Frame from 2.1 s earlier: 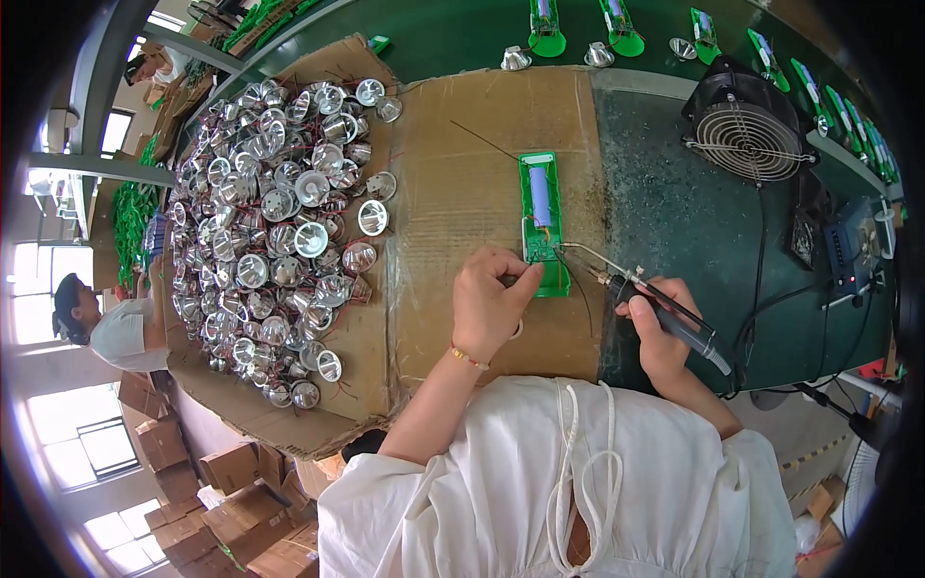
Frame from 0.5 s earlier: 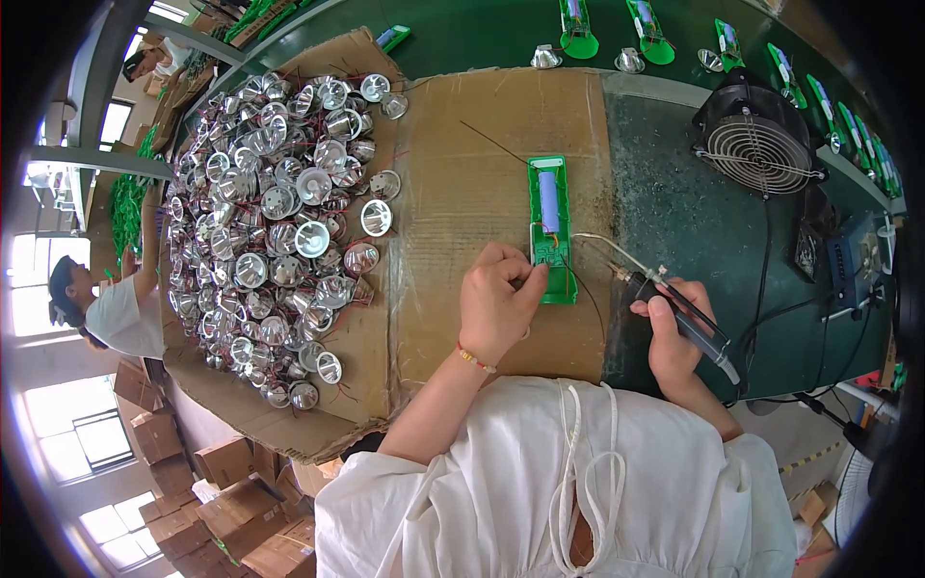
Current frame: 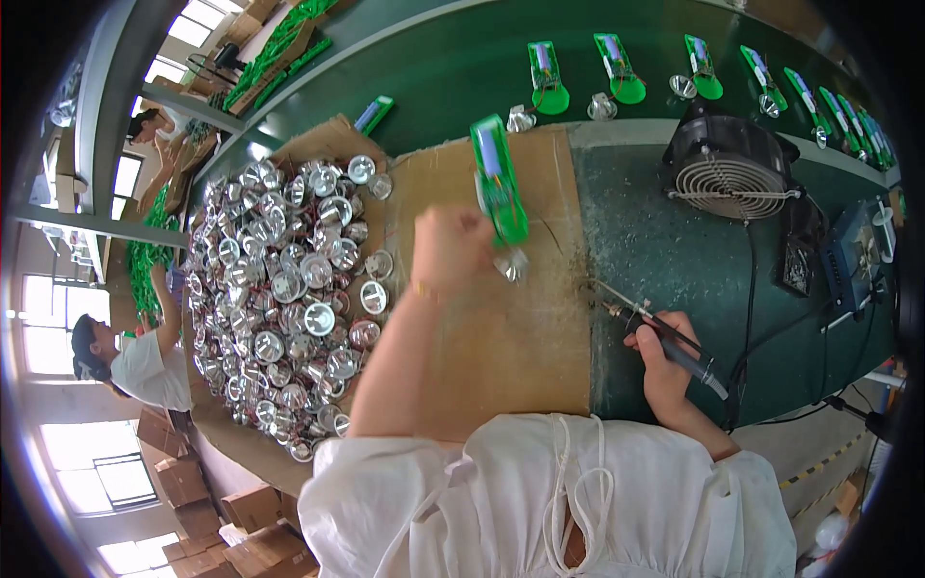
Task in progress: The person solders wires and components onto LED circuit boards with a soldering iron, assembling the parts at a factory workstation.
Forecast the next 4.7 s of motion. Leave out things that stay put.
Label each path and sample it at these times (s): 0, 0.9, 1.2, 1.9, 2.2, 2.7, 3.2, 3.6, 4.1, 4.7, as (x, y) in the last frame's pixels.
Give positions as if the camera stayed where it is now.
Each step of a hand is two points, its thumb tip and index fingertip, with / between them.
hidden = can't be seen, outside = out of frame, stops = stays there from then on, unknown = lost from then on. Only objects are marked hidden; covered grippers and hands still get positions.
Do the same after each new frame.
soldering iron with solder feed tube: (671, 347) (660, 355) (666, 341) (671, 336) (672, 338) (632, 378) (630, 372) (648, 376) (636, 375) (630, 377)
green housing with battery and circuit board: (499, 181) (480, 84) stops
green housing with battery and circuit board: (373, 116) (415, 110) (512, 296) (524, 301) stops
silver LED reflector with wires: (510, 264) (474, 127) stops
silver LED reflector with wires: (373, 296) (373, 296) (373, 296) (422, 341) (428, 345) (505, 383) stops
left hand: (484, 218)/(485, 231) (437, 95)/(406, 66) (531, 267)/(474, 216) (448, 363)/(427, 368) (418, 350)/(406, 344) (506, 343)/(504, 341) (514, 339)/(506, 345) (513, 339)/(507, 343) (507, 344)/(505, 348) (514, 340)/(508, 344)
right hand: (643, 328)/(648, 326) (631, 344)/(646, 339) (645, 322)/(649, 318) (645, 316)/(648, 312) (645, 317)/(649, 314) (601, 369)/(613, 361) (591, 359)/(603, 352) (620, 360)/(628, 354) (603, 363)/(612, 357) (593, 363)/(602, 358)

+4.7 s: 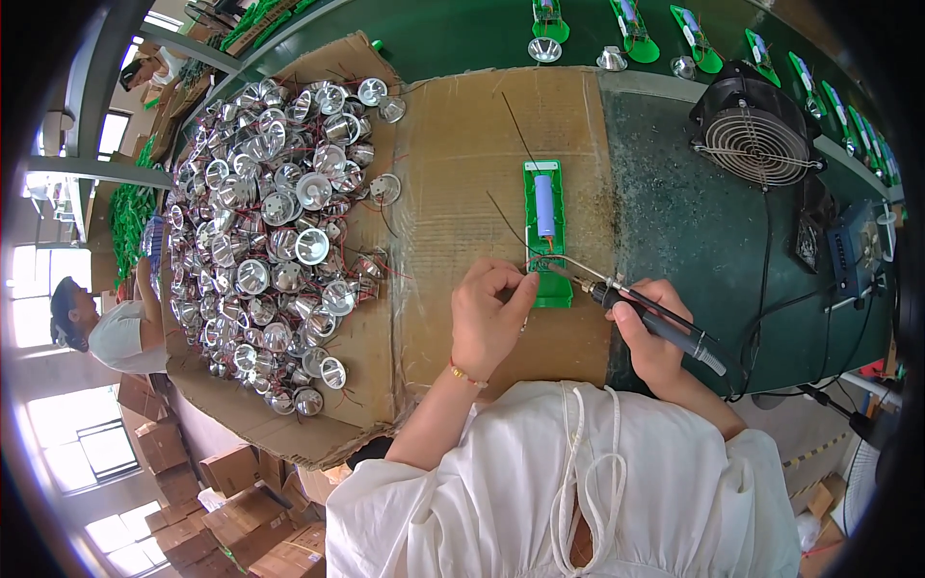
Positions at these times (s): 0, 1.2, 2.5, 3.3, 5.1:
soldering iron with solder feed tube: (655, 321) (665, 330) (690, 318) (738, 296) (725, 296)
silver LED reflector with wires: (522, 325) hidden (514, 320) (519, 318) (533, 49)
left hand: (531, 274)/(523, 280) (540, 277)/(530, 281) (508, 268)/(505, 267) (516, 285)/(510, 285) (557, 235)/(507, 185)
right hand: (618, 303)/(626, 299) (629, 311)/(638, 306) (666, 299)/(672, 292) (721, 272)/(726, 266) (694, 275)/(698, 266)

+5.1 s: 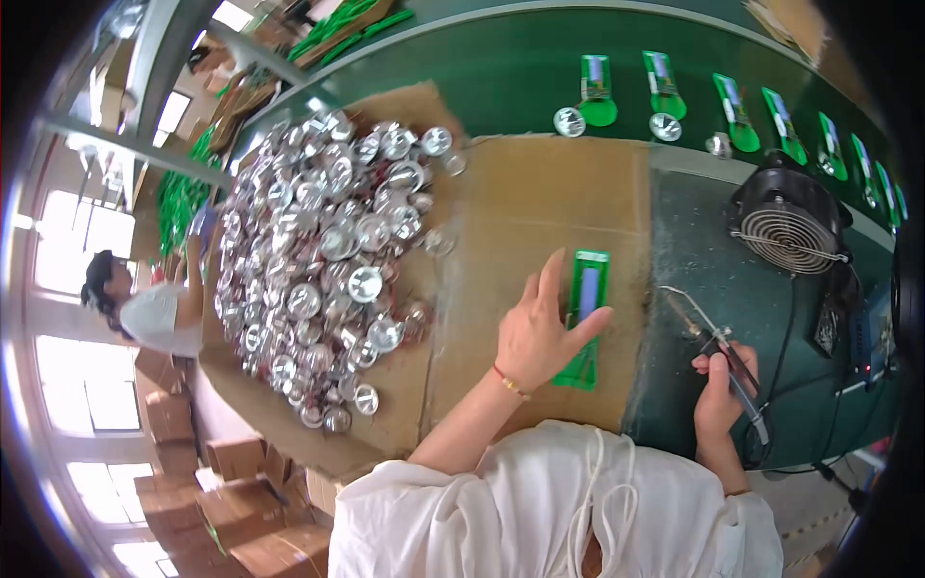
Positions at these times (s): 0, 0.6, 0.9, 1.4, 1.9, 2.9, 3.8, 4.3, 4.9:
soldering iron with solder feed tube: (734, 379) (717, 416) (700, 414) (673, 419) (665, 413) (722, 403) (673, 421) (681, 422) (706, 399)
green housing with battery and circuit board: (585, 318) (653, 104) stops
green housing with battery and circuit board: (581, 321) (581, 321) (581, 321) (581, 321) (581, 321) (581, 321) (581, 321) (581, 321) (584, 200)
silver LED reflector with wires: (438, 241) (505, 279) (515, 374) hidden hidden hidden hidden hidden (573, 275)
left hand: (588, 310)/(549, 258) (477, 285)/(473, 284) (517, 347)/(522, 341) (545, 363)/(542, 362) (560, 353)/(549, 359) (557, 385)/(558, 371) (565, 361)/(557, 363) (565, 361)/(558, 363) (562, 230)/(552, 234)
right hand: (709, 356)/(714, 348) (697, 390)/(704, 382) (680, 395)/(689, 386) (648, 408)/(659, 398) (633, 397)/(645, 391) (698, 385)/(709, 372) (641, 403)/(652, 396) (652, 405)/(662, 392) (677, 372)/(687, 370)

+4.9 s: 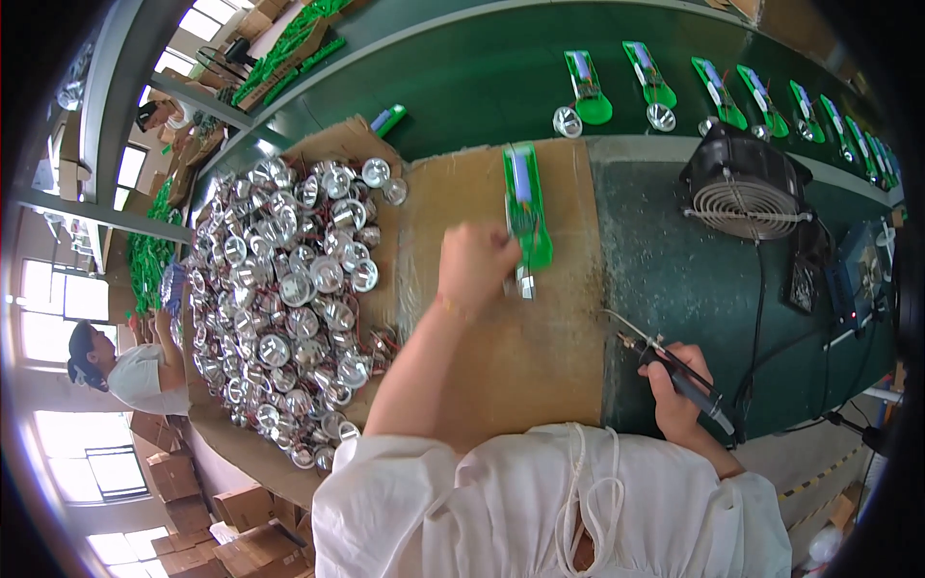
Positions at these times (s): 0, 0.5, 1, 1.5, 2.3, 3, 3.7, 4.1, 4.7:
soldering iron with solder feed tube: (685, 384) (681, 382) (688, 365) (684, 374) (637, 415) (643, 417) (663, 410) (662, 414) (673, 415)
green housing with battery and circuit board: (526, 207) (523, 106) stops
green housing with battery and circuit board: (387, 120) (394, 120) (529, 299) (537, 332) stops
silver LED reflector with wires: (525, 285) (503, 139) stops
silver LED reflector with wires: (361, 275) (361, 275) (361, 275) (355, 279) (515, 421) (515, 420) (511, 414) (511, 414) (464, 397)
left hand: (510, 239)/(501, 245) (395, 124)/(387, 108) (554, 264)/(519, 214) (394, 251)/(391, 252) (528, 372)/(519, 375) (528, 371)/(519, 374) (480, 375)/(471, 375) (483, 436)/(470, 433) (463, 366)/(459, 374)
right hand: (650, 363)/(660, 358) (652, 371)/(663, 364) (662, 349)/(666, 344) (655, 354)/(659, 347) (605, 409)/(618, 397) (606, 408)/(617, 397) (635, 395)/(644, 384) stops

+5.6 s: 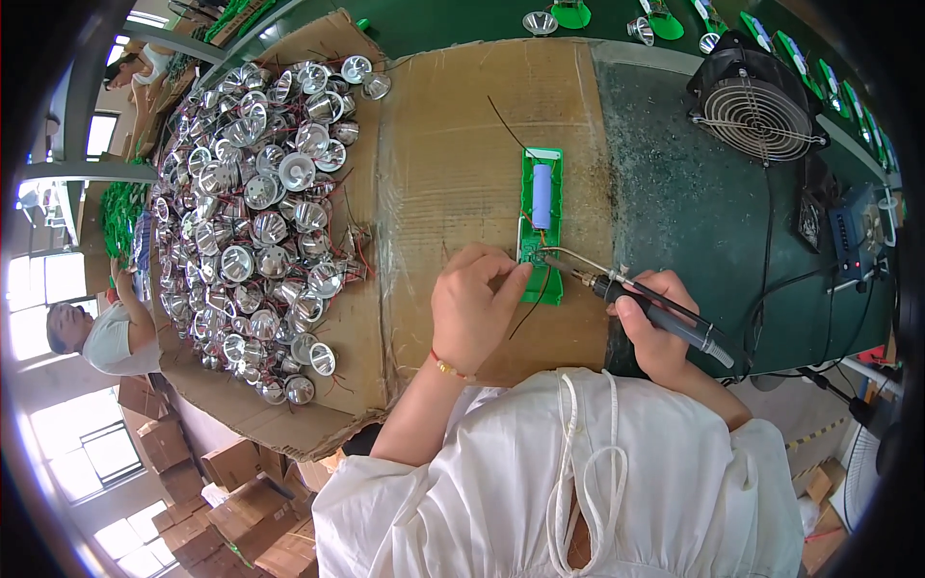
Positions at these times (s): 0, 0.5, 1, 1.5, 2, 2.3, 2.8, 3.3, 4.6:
soldering iron with solder feed tube: (659, 315) (661, 314) (672, 318) (675, 321) (662, 325) (662, 324) (672, 325) (675, 321) (717, 270)
green housing with battery and circuit board: (541, 225) (541, 225) (541, 225) (541, 225) (541, 225) (541, 225) (541, 225) (541, 225) outside
silver LED reflector with wires: hidden hidden hidden (477, 310) (509, 335) (512, 336) (512, 336) (512, 336) hidden
left hand: (522, 267)/(514, 268) (523, 264)/(514, 270) (500, 260)/(489, 260) (469, 258)/(465, 256) (524, 272)/(514, 272) (524, 273)/(516, 272) unknown
right hand: (620, 299)/(631, 291) (622, 297)/(631, 290) (639, 298)/(647, 288) (640, 303)/(648, 294) (626, 310)/(637, 304) (624, 309)/(635, 301) (637, 306)/(645, 295) (641, 299)/(650, 290) (704, 256)/(703, 262)

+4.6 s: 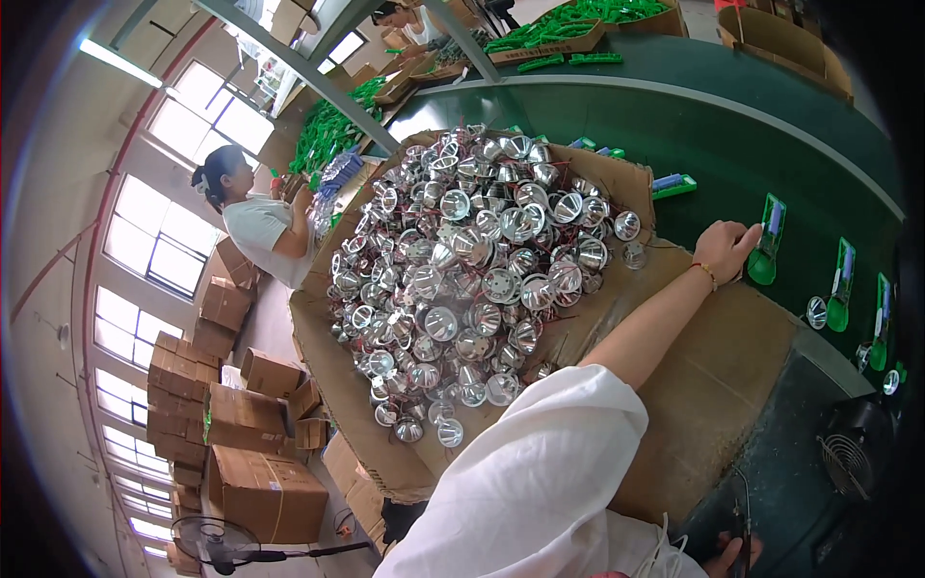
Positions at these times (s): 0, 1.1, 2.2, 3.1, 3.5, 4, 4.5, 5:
soldering iron with solder feed tube: (743, 546) (708, 556) (723, 570) (741, 549) (740, 546) (737, 554) (685, 571) (687, 561)
green housing with battery and circuit board: (767, 240) (812, 266) stops
green housing with battery and circuit board: (672, 186) (672, 186) (689, 192) (675, 455) stops
silver LED reflector with wires: hidden (731, 265) (774, 274) stops
silver LED reflector with wires: (546, 377) (546, 377) (546, 377) (546, 377) (544, 340) (552, 351) (597, 502) hidden
left hand: (756, 226)/(744, 245) (731, 213)/(723, 235) (686, 198)/(688, 173) (634, 421)/(624, 376) (570, 353)/(562, 345) (593, 378)/(585, 377) (637, 475)/(628, 472) (644, 473)/(632, 472)
right hand: (743, 533)/(740, 534) (708, 520)/(717, 514) (719, 544)/(726, 541) (745, 521)/(746, 515) (742, 519)/(745, 514) (739, 523)/(742, 519) (669, 548)/(682, 547) (674, 534)/(684, 532)

